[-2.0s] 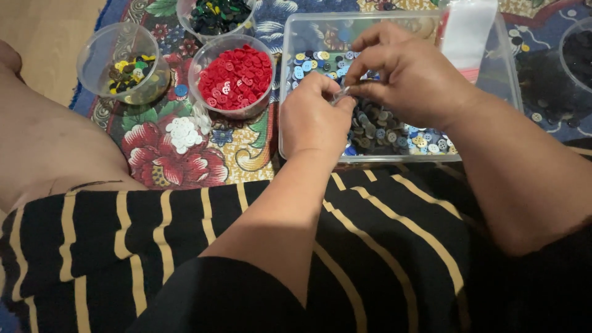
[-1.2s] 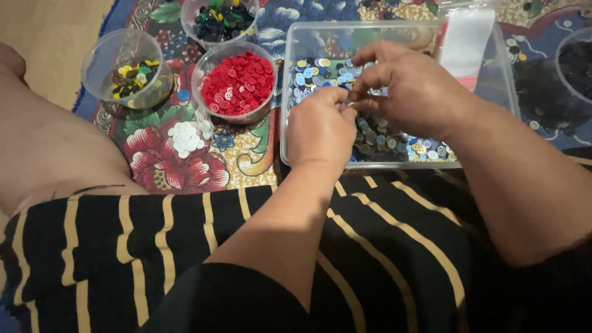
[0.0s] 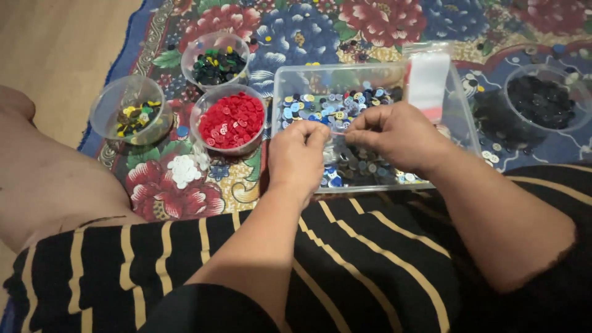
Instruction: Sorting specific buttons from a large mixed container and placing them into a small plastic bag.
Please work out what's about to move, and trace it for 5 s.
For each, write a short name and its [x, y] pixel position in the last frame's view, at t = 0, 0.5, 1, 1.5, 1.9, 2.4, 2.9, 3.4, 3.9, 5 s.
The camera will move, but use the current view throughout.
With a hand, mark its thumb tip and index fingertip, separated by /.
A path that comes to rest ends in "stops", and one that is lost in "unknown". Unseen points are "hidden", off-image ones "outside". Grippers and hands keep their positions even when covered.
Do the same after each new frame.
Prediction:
small zip bag filled with white buttons: [332, 148] [341, 154] [343, 127] [321, 106] [327, 107] [218, 110] [220, 128] [223, 123] [186, 117] [181, 151]
stack of empty zip bags with red strips: [426, 81] [426, 81] [426, 81] [426, 81] [426, 81] [426, 81] [411, 84] [413, 92] [417, 97] [395, 131]
left hand: [325, 135]/[329, 138] [340, 142]/[340, 139] [354, 141]/[347, 136] [322, 124]/[323, 119] [324, 117]/[319, 113] [216, 129]/[210, 119] [231, 146]/[203, 132] [235, 135]/[202, 129] [180, 148]/[176, 136] [381, 145]/[369, 118]
right hand: [350, 140]/[349, 141] [354, 139]/[354, 141] [364, 94]/[366, 99] [338, 122]/[338, 119] [337, 125]/[339, 128] [349, 150]/[348, 146] [415, 104]/[420, 85] [425, 91]/[428, 62] [422, 80]/[426, 64] [395, 113]/[398, 112]

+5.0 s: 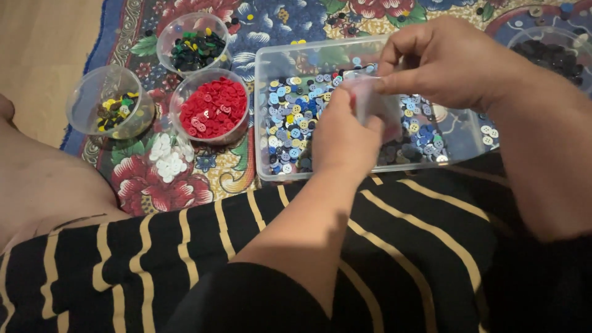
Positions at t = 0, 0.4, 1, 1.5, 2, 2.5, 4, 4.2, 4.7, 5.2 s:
stack of empty zip bags with red strips: [377, 106] [358, 113] [363, 116] [374, 113] [403, 65] [411, 61] stops
single small clear zip bag: hidden hidden hidden [376, 79] [390, 76] [403, 74] [319, 126] [321, 121] [324, 118] [298, 118]
left hand: [369, 124]/[355, 97] [348, 128]/[352, 117] [366, 136]/[359, 115] [372, 119]/[363, 115] [396, 75]/[390, 57] [398, 61]/[393, 67] [308, 131]/[303, 130] [310, 132]/[322, 128] [320, 130]/[317, 135] [300, 125]/[298, 106]
right hand: [380, 88]/[384, 87] [354, 109]/[361, 102] [368, 116]/[380, 108] [380, 54]/[374, 54] outside [419, 46]/[416, 51] [327, 125]/[330, 121] [331, 120]/[332, 118] [331, 111]/[329, 111] [376, 118]/[377, 111]

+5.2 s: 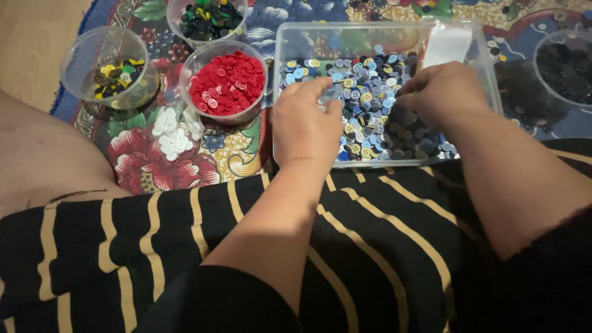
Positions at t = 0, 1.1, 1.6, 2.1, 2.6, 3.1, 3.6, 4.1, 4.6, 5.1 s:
left hand: [330, 105]/[330, 84] [337, 114]/[332, 81] [339, 111]/[331, 83] [335, 112]/[332, 79] [336, 111]/[331, 81] [340, 112]/[331, 83] [336, 114]/[332, 81] stops
right hand: [404, 108]/[405, 100] [384, 70]/[379, 59] [397, 110]/[395, 103] [384, 76]/[386, 81] [386, 115]/[389, 109] [380, 121]/[383, 116] [355, 80]/[354, 80] [371, 113]/[372, 102] [383, 76]/[381, 89] [385, 83]/[376, 78]

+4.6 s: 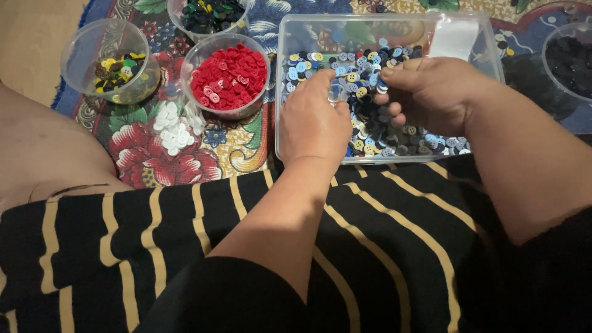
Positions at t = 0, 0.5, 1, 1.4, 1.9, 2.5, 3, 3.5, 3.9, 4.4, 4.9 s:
right hand: [385, 72]/[384, 85] [388, 79]/[378, 74] [353, 80]/[337, 73] [374, 80]/[367, 74] [352, 75]/[337, 58] [392, 141]/[395, 131] [432, 128]/[422, 117] [408, 113]/[405, 106] [396, 116]/[394, 106] [362, 85]/[352, 81] [388, 121]/[389, 113]

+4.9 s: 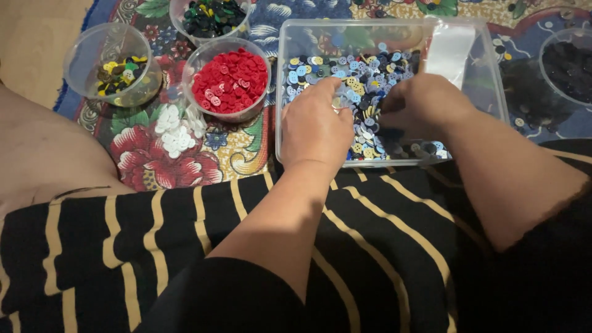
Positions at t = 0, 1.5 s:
right hand: [387, 123]/[388, 115] [443, 113]/[440, 103]

